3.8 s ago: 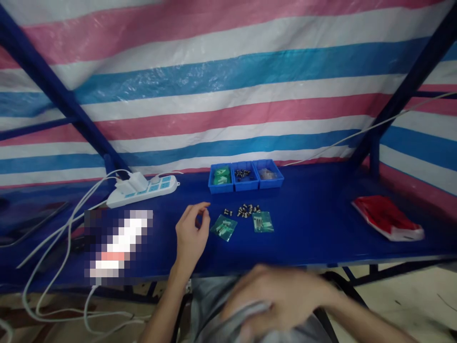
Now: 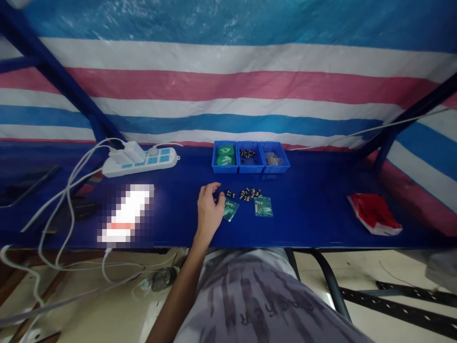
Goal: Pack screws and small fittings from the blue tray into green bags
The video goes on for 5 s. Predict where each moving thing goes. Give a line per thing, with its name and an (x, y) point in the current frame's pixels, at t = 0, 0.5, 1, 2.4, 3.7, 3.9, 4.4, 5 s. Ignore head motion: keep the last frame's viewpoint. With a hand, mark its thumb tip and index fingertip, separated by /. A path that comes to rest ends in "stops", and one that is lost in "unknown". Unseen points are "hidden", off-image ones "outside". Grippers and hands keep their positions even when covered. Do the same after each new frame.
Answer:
left hand: (222, 193)/(222, 185) (218, 190)/(220, 185) (218, 193)/(221, 187) (237, 175)/(242, 172) (250, 179)/(249, 174) (253, 179)/(250, 176) (254, 180)/(251, 180) (255, 183)/(252, 181)

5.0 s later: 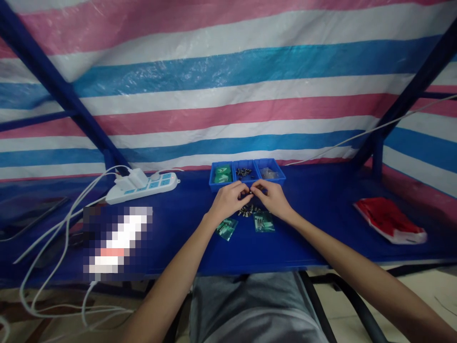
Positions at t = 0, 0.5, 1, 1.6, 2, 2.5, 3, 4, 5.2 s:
small black and brass fitting: (251, 191) (250, 191) (252, 188) (251, 187) (249, 175) hidden hidden hidden hidden
small black and brass fitting: hidden hidden hidden hidden hidden hidden hidden (250, 206) (248, 191)
left hand: (251, 196)/(248, 195) (250, 193)/(248, 193) (251, 192)/(252, 190) (249, 190)/(251, 189) (238, 184)/(240, 176) (239, 187)/(242, 183) (239, 188)/(243, 186) (239, 189)/(244, 187) (245, 194)/(246, 193)
right hand: (252, 188)/(251, 193) (250, 191)/(250, 196) (252, 186)/(254, 197) (250, 192)/(253, 189) (249, 174)/(253, 171) (253, 196)/(250, 196) (253, 203)/(248, 205) (252, 207)/(250, 207) (249, 193)/(249, 191)

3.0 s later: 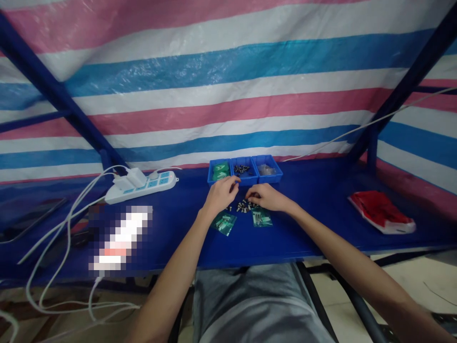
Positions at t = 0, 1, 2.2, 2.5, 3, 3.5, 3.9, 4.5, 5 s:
small black and brass fitting: hidden (248, 203) (246, 188) stops
left hand: (237, 185)/(241, 183) (238, 186)/(242, 184) (243, 191)/(244, 190) (242, 190)/(243, 190) (243, 189)/(244, 188) (243, 193)/(242, 191) (245, 191)/(242, 194) (242, 189)/(245, 188) (245, 190)/(244, 193)
right hand: (251, 199)/(246, 202) (250, 204)/(248, 204) (247, 190)/(247, 188) (246, 190)/(245, 187) (246, 187)/(245, 188) (247, 187)/(244, 189) (248, 190)/(243, 191) (246, 187)/(248, 195) (248, 186)/(246, 189)

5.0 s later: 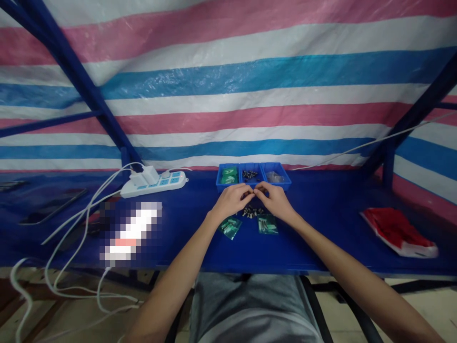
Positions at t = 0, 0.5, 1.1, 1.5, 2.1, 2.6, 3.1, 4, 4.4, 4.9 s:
left hand: (253, 195)/(252, 197) (251, 194)/(252, 193) (241, 184)/(244, 180) (241, 185)/(244, 182) (244, 195)/(247, 192) (244, 194)/(247, 192) (244, 193)/(247, 192) (249, 197)/(252, 196) stops
right hand: (255, 191)/(254, 194) (256, 190)/(257, 191) (261, 183)/(258, 181) (255, 199)/(250, 200) (253, 205)/(250, 207) (254, 200)/(251, 203) (256, 195)/(251, 190) (255, 194)/(254, 193) (255, 194)/(253, 191) (253, 193)/(252, 195)

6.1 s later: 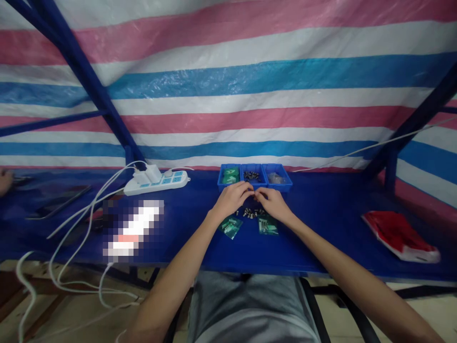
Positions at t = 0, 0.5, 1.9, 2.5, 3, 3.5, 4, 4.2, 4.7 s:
small black and brass fitting: (254, 193) (252, 192) (255, 192) (255, 191) (252, 194) (258, 191) (262, 185) hidden hidden
left hand: (252, 191)/(253, 193) (250, 194)/(252, 193) (252, 190)/(253, 193) (254, 193)/(256, 191) (250, 198)/(252, 196) (248, 189)/(247, 188) (248, 185)/(246, 187) (246, 183)/(245, 185) (244, 189)/(245, 190)
right hand: (256, 194)/(253, 198) (254, 194)/(251, 197) (256, 194)/(252, 197) (256, 192)/(255, 199) (254, 196)/(254, 194) (258, 190)/(259, 191) (264, 182)/(264, 181) (262, 182)/(261, 175) (254, 198)/(251, 202)

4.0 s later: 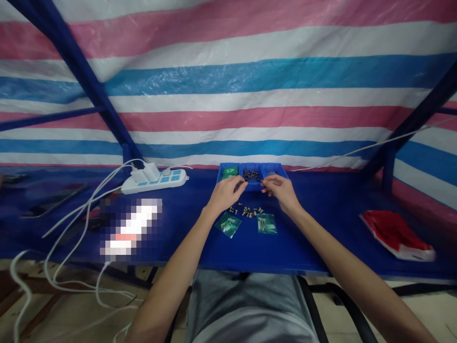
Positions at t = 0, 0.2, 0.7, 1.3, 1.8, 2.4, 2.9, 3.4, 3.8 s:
left hand: (247, 184)/(245, 186) (245, 182)/(244, 184) (243, 188)/(244, 189) (243, 190)/(244, 192) (244, 192)/(244, 195) (243, 194)/(243, 196) (244, 204)/(244, 203) (246, 201)/(245, 200) (252, 194)/(247, 192)
right hand: (263, 181)/(263, 180) (261, 181)/(260, 174) (253, 197)/(250, 201) (256, 195)/(253, 199) (255, 197)/(253, 201) (255, 198)/(252, 201) (255, 199)/(252, 202) (254, 199)/(251, 202) (251, 198)/(250, 197)

